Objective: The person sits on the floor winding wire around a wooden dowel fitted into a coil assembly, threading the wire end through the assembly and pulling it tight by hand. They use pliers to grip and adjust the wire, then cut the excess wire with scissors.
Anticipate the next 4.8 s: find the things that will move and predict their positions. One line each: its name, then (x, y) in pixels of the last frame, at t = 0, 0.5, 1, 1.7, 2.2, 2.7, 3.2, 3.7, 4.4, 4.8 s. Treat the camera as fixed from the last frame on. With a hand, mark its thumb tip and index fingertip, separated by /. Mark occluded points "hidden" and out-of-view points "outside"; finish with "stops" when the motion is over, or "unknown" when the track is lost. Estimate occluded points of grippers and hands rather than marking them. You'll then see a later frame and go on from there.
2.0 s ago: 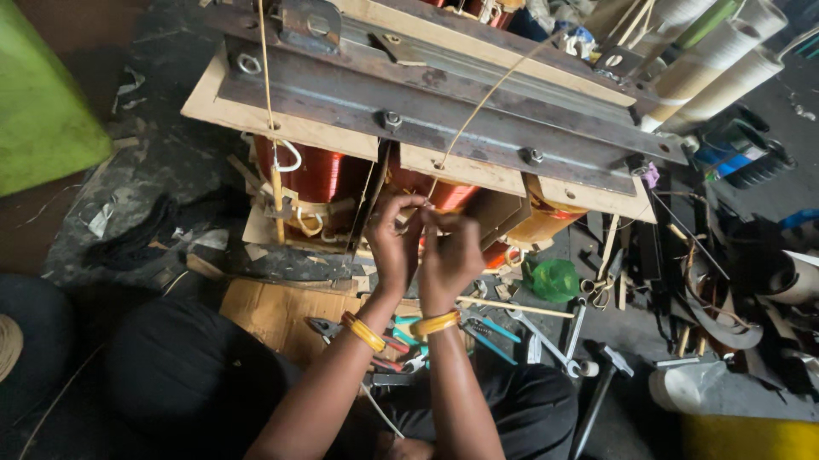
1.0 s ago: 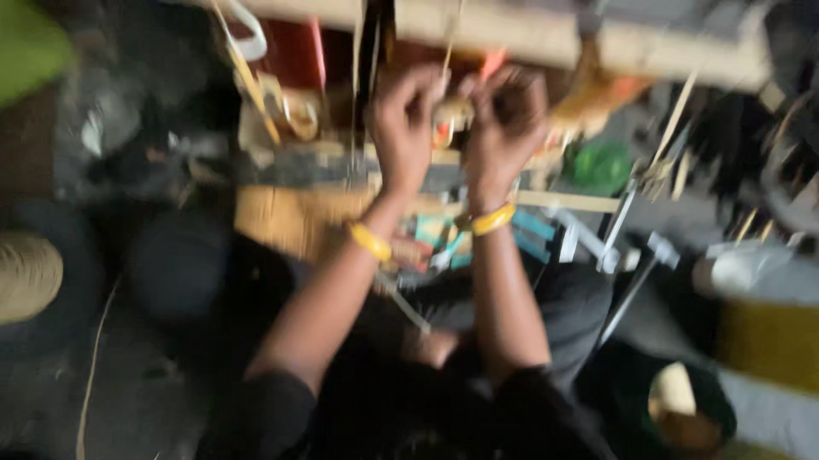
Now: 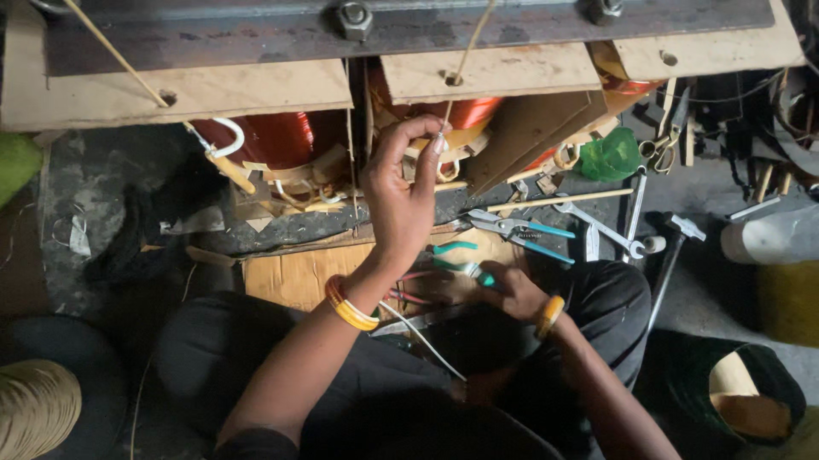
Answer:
teal-handled side cutters: (467, 268) (462, 172) (461, 168) (437, 298) stops
teal-handled needle-nose pliers: (450, 248) (450, 248) (450, 248) (437, 263) (463, 264) (468, 205) (447, 207) (366, 173) (464, 265) (464, 265)
left hand: (436, 142)/(437, 127) (437, 143)/(436, 126) (438, 141)/(436, 126) (426, 133)/(434, 131) (433, 138)/(440, 131) (431, 148)/(436, 130) (404, 227)/(433, 131) (371, 182)/(381, 135) (369, 116)/(370, 103) (372, 147)/(358, 110)
right hand: (480, 288)/(477, 269) (450, 179)/(461, 146) (454, 179)/(465, 163) (448, 274)/(449, 248) (456, 273)/(451, 278) (469, 209)/(442, 231) (450, 197)/(418, 219) (382, 165)/(346, 161) (561, 187)/(561, 186) (557, 184)/(548, 181)

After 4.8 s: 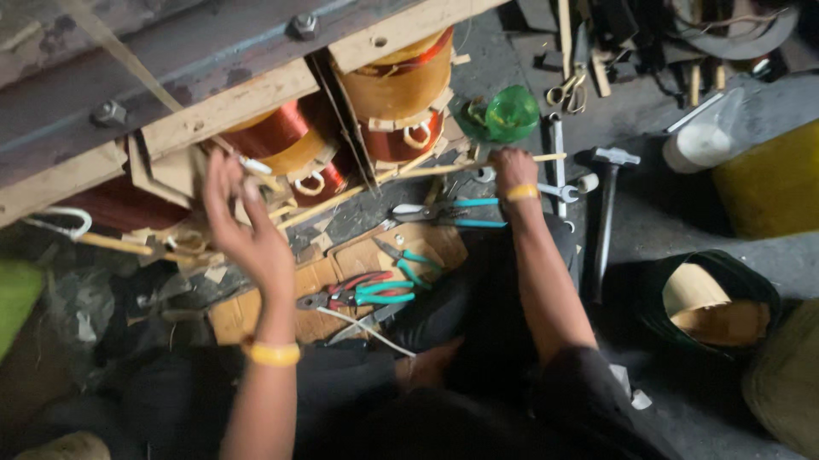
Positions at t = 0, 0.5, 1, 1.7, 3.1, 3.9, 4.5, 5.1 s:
long tan dowel-like tube: (486, 164) (432, 235) (468, 154) (459, 152) (473, 143) (456, 149) (431, 161) (441, 156)
left hand: (250, 186)/(223, 161) (362, 293)/(357, 268) (375, 198)/(373, 191) (426, 206)/(422, 174) (362, 230)/(360, 220) (303, 223)/(305, 215) (303, 218)/(295, 216) (304, 201)/(296, 212)
right hand: (492, 156)/(485, 155) (463, 225)/(451, 215) (506, 150)/(517, 138) (435, 166)/(434, 159) (450, 153)/(450, 146) (445, 154)/(445, 145) stops

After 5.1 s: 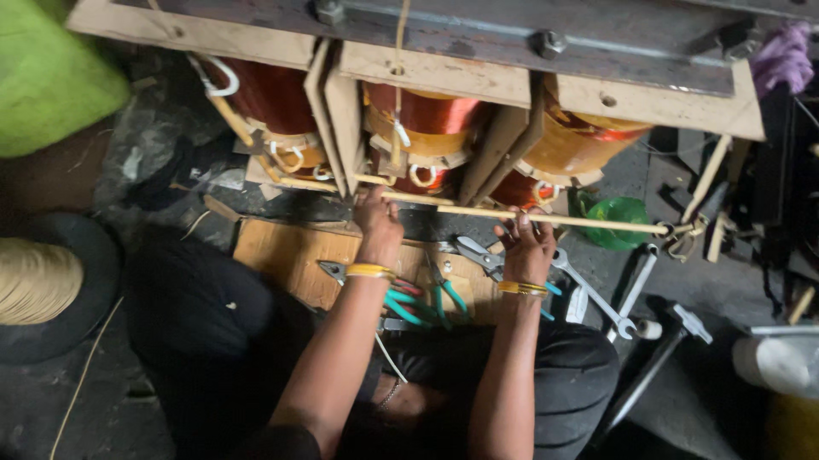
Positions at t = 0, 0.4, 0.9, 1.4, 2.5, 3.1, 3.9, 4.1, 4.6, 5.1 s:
long tan dowel-like tube: (525, 216) (526, 212) (520, 207) (520, 205) (548, 222) (550, 224) (547, 225) (549, 226) stops
left hand: (380, 177)/(368, 181) (386, 173)/(373, 179) (382, 166)/(374, 175) (380, 165)/(381, 174) (446, 213)/(443, 193) (440, 208)/(440, 199) (442, 208)/(437, 193) (461, 227)/(464, 205) (474, 221)/(497, 210) (474, 223)/(497, 211)
right hand: (527, 218)/(531, 211) (529, 210)/(534, 204) (524, 206)/(529, 199) (524, 204)/(527, 198) (526, 218)/(531, 213) (505, 222)/(519, 214) (511, 220)/(515, 218) (509, 220)/(516, 215) (503, 221)/(509, 215) (499, 220)/(513, 212)

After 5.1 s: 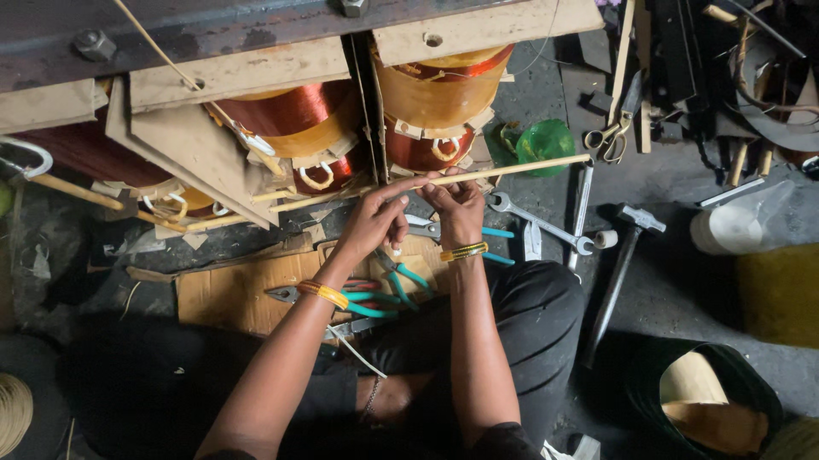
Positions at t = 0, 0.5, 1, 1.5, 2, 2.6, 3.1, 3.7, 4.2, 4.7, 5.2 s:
teal-handled side cutters: (366, 304) (366, 304) (366, 304) (366, 304) (366, 304) (366, 304) (366, 304) (366, 304) (397, 271) (378, 272) (386, 272)
long tan dowel-like tube: (486, 172) (530, 130) (448, 106) (443, 108) (439, 103) (435, 104) (339, 192) (238, 285) (268, 279) (262, 280) (274, 283)
left hand: (407, 199)/(426, 179) (410, 199)/(426, 178) (402, 202)/(410, 182) (441, 125)/(449, 99) (437, 118)/(453, 120) (431, 108)/(443, 133) (405, 158)/(416, 160) (340, 249)/(334, 238) (370, 245)/(358, 246) (363, 240)/(353, 240) (373, 248)/(364, 250)
right hand: (435, 186)/(446, 172) (432, 183)/(443, 162) (435, 188)/(432, 161) (418, 184)/(428, 153) (425, 183)/(435, 141) (421, 186)/(424, 154) (395, 224)/(393, 194) (382, 313)/(391, 281) (409, 286)/(408, 283) (394, 274)/(401, 263) (399, 281)/(407, 255)

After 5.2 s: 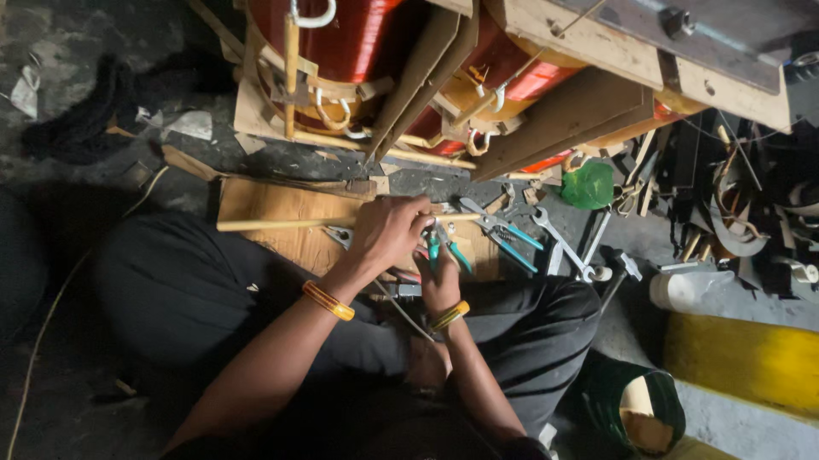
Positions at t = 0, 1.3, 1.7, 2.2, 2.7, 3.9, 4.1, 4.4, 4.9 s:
teal-handled side cutters: (434, 245) (437, 256) (425, 260) (451, 260) (446, 243) (484, 239) (484, 239) (484, 239) (491, 242)
long tan dowel-like tube: (348, 222) (338, 238) (311, 233) (326, 233) (344, 216) stops
long paper-covered wire: (58, 300) (58, 300) (58, 300) (58, 300) outside (553, 354) (465, 335) (426, 318) (401, 328)
thin white sleeve: (402, 310) (402, 310) (402, 310) (402, 310) (402, 310) (353, 309) (390, 283) (497, 258) (462, 222)
left hand: (430, 219)/(418, 218) (427, 227)/(421, 231) (418, 231)/(410, 231) (434, 262)/(431, 258) (97, 278)/(84, 248) (445, 248)/(462, 229) (420, 229)/(435, 207) (398, 243)/(410, 212) (386, 264)/(398, 230)
right hand: (417, 255)/(429, 233) (416, 262)/(417, 255) (407, 261)/(408, 260) (459, 243)/(471, 227) (441, 224)/(441, 216) (367, 276)/(369, 261) (418, 273)/(414, 265) (472, 273)/(473, 263) (437, 254)/(440, 244)

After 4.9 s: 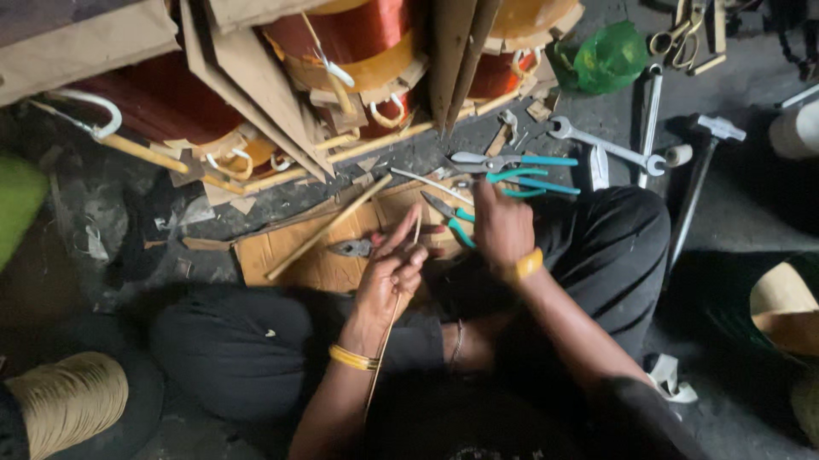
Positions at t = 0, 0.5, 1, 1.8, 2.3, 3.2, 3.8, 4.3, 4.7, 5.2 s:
long tan dowel-like tube: (329, 226) (329, 226) (329, 226) (329, 226) (329, 226) (328, 212) (533, 171) (550, 164) (558, 151) (531, 170)
long paper-covered wire: (388, 330) (385, 331) (386, 333) (380, 338) (351, 336) (359, 356) (459, 321) (460, 310) (462, 300) (453, 289)
left hand: (410, 252)/(413, 213) (411, 248)/(414, 209) (410, 254)/(414, 212) (413, 241)/(428, 247) (381, 250)/(404, 233) (367, 337)/(385, 303) (452, 314)/(468, 290) (450, 310)/(466, 287) (456, 304)/(472, 283) (455, 290)/(470, 272)
right hand: (459, 221)/(455, 210) (466, 228)/(460, 209) (461, 233)/(458, 214) (416, 223)/(397, 228) (385, 225)/(375, 200) (365, 200)/(350, 186) (513, 185)/(488, 178) (516, 187)/(493, 184) (498, 215)/(488, 213) (488, 215)/(486, 212)

